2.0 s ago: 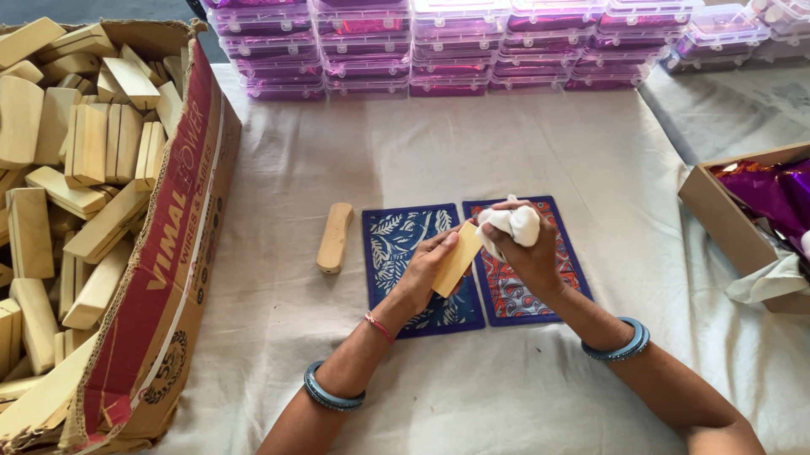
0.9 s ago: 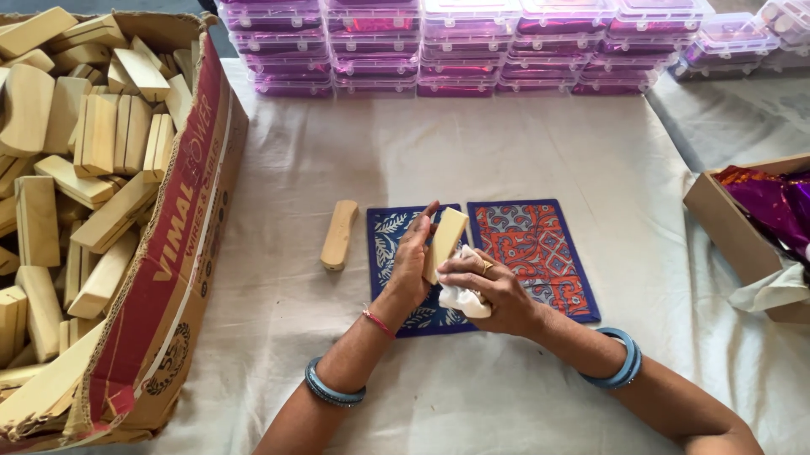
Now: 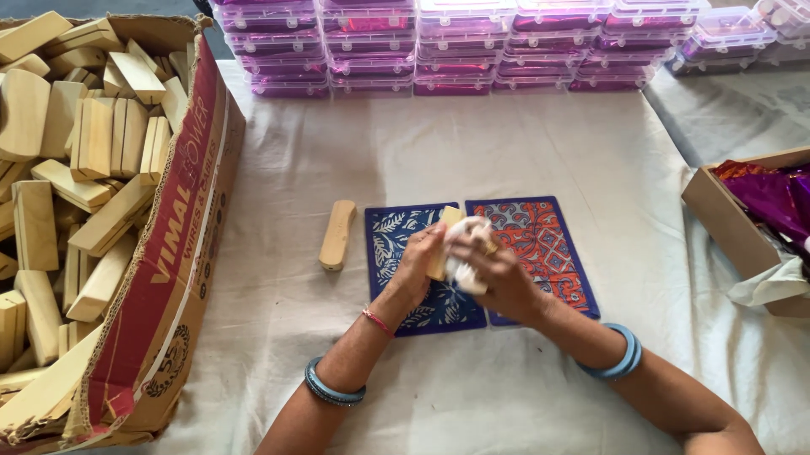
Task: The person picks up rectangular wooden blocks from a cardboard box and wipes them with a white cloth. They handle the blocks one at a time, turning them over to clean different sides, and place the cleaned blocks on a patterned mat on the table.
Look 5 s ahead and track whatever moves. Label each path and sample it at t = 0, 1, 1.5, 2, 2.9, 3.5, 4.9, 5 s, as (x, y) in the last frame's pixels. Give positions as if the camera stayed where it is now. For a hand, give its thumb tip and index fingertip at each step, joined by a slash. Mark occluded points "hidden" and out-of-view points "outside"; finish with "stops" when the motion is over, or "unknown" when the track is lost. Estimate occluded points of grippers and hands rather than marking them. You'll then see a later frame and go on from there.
white wiping cloth: (468, 253) (480, 255) (480, 243) (476, 249) (487, 243) (447, 304) (481, 243) (485, 233)
left hand: (442, 224)/(460, 225) (419, 213)/(441, 216) (440, 221)/(458, 222) (439, 219)/(456, 221) (447, 225)/(461, 223) (438, 220)/(455, 225) (448, 225)/(465, 234) (449, 226)/(465, 234)
right hand: (462, 284)/(446, 256) (466, 278)/(463, 259) (470, 268)/(458, 242) (467, 281)/(453, 256) (477, 265)/(467, 238) (457, 319)/(434, 293) (476, 265)/(463, 239) (479, 258)/(468, 232)

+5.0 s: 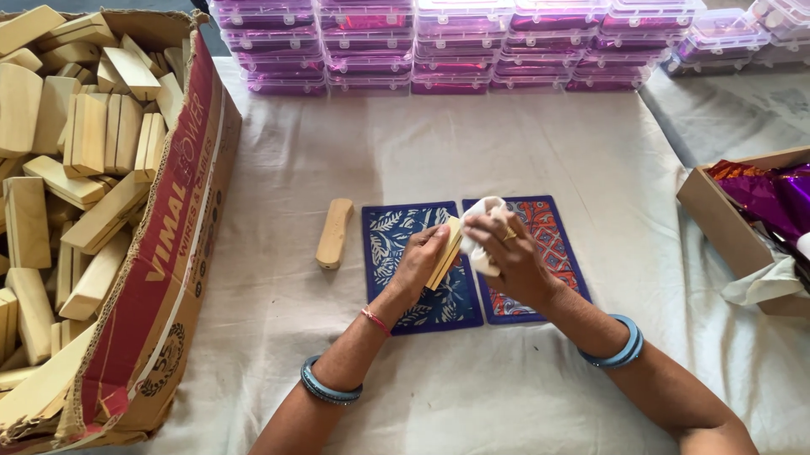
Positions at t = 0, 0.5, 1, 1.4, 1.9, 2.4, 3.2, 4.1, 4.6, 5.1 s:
grooved rectangular wooden block: (445, 253) (452, 258) (437, 244) (428, 239) (443, 245) (438, 242) (460, 244) (483, 255) stops
white wiping cloth: (482, 233) (499, 228) (486, 233) (446, 288) (490, 228) (480, 258) (496, 259) (527, 250) stops
left hand: (446, 226)/(463, 234) (454, 225)/(467, 240) (433, 215)/(446, 224) (419, 211)/(431, 215) (438, 220)/(441, 211) (439, 218)/(425, 216) (437, 233)/(426, 233) unknown
right hand: (476, 257)/(465, 231) (479, 240)/(475, 216) (467, 245)/(473, 219) (450, 307)/(427, 278) (471, 241)/(474, 210) (469, 275)/(461, 250) (474, 267)/(484, 237) (503, 247)/(509, 231) stops

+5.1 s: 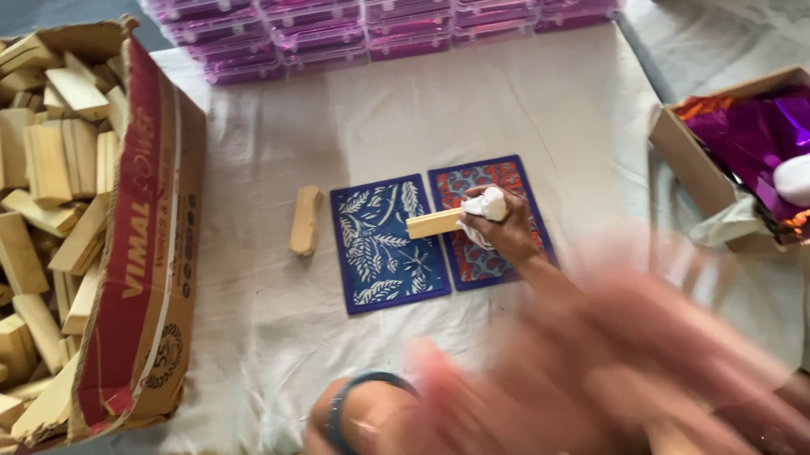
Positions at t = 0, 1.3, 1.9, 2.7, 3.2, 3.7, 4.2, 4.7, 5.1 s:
grooved rectangular wooden block: (440, 222) (448, 218) (442, 215) (439, 211) (441, 208) (441, 208) (441, 211) (443, 208) (430, 209)
white wiping cloth: (482, 211) (456, 220) (468, 210) (474, 205) (442, 236) (449, 230) (482, 195) (437, 234) (519, 188)
right hand: (463, 214)/(469, 196) (443, 239)/(433, 210) (453, 218)/(463, 181) (466, 218)/(464, 189) (447, 249)/(436, 216) (455, 249)/(439, 215) (473, 213)/(466, 183) (445, 253)/(420, 224) (507, 184)/(535, 151)

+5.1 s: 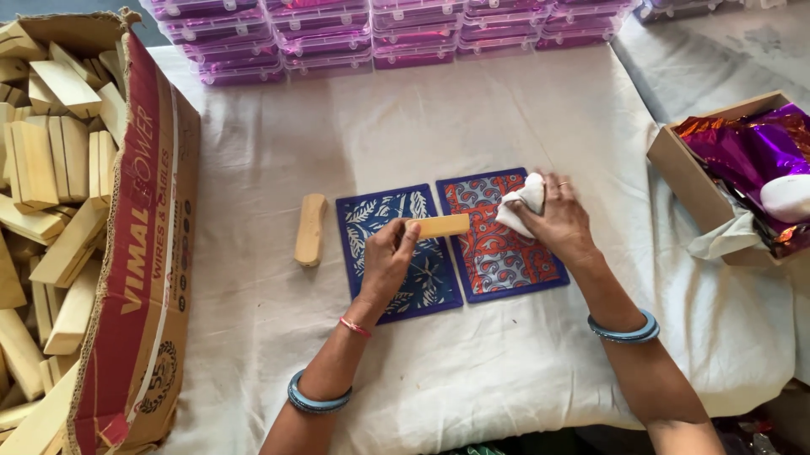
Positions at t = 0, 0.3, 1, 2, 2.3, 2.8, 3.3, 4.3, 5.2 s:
grooved rectangular wooden block: (437, 226) (435, 228) (419, 254) (433, 200) (416, 243) (403, 248) (420, 221) (414, 225) (406, 227)
white wiping cloth: (521, 205) (532, 197) (531, 199) (531, 199) (531, 199) (531, 199) (531, 199) (531, 199) (440, 244)
left hand: (417, 223)/(418, 228) (410, 216)/(412, 241) (366, 207)/(380, 199) (418, 238)/(410, 208) (354, 207)/(349, 190) (348, 208)/(352, 192) (374, 211)/(368, 189) (406, 220)/(422, 211) (379, 207)/(422, 205)
right hand: (512, 201)/(539, 169) (499, 209)/(503, 182) (427, 264)/(429, 240) (433, 211)/(441, 197) (423, 252)/(426, 229) (409, 254)/(408, 234) (422, 233)/(428, 212) (415, 234)/(426, 226) (440, 250)/(435, 237)

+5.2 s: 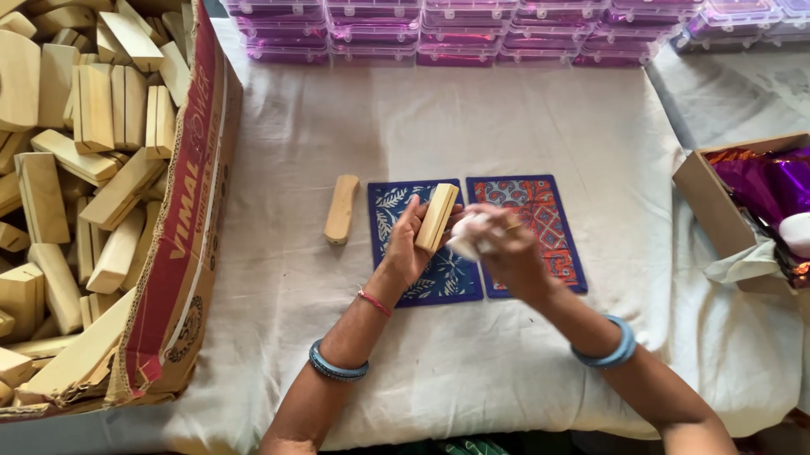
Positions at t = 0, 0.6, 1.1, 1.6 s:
white wiping cloth: (472, 235) (456, 228) (457, 235) (485, 207)
left hand: (414, 195)/(454, 199) (432, 210)/(446, 204) stops
right hand: (470, 242)/(468, 228) (452, 227)/(452, 218) (449, 235)/(450, 225) (478, 200)/(484, 195)

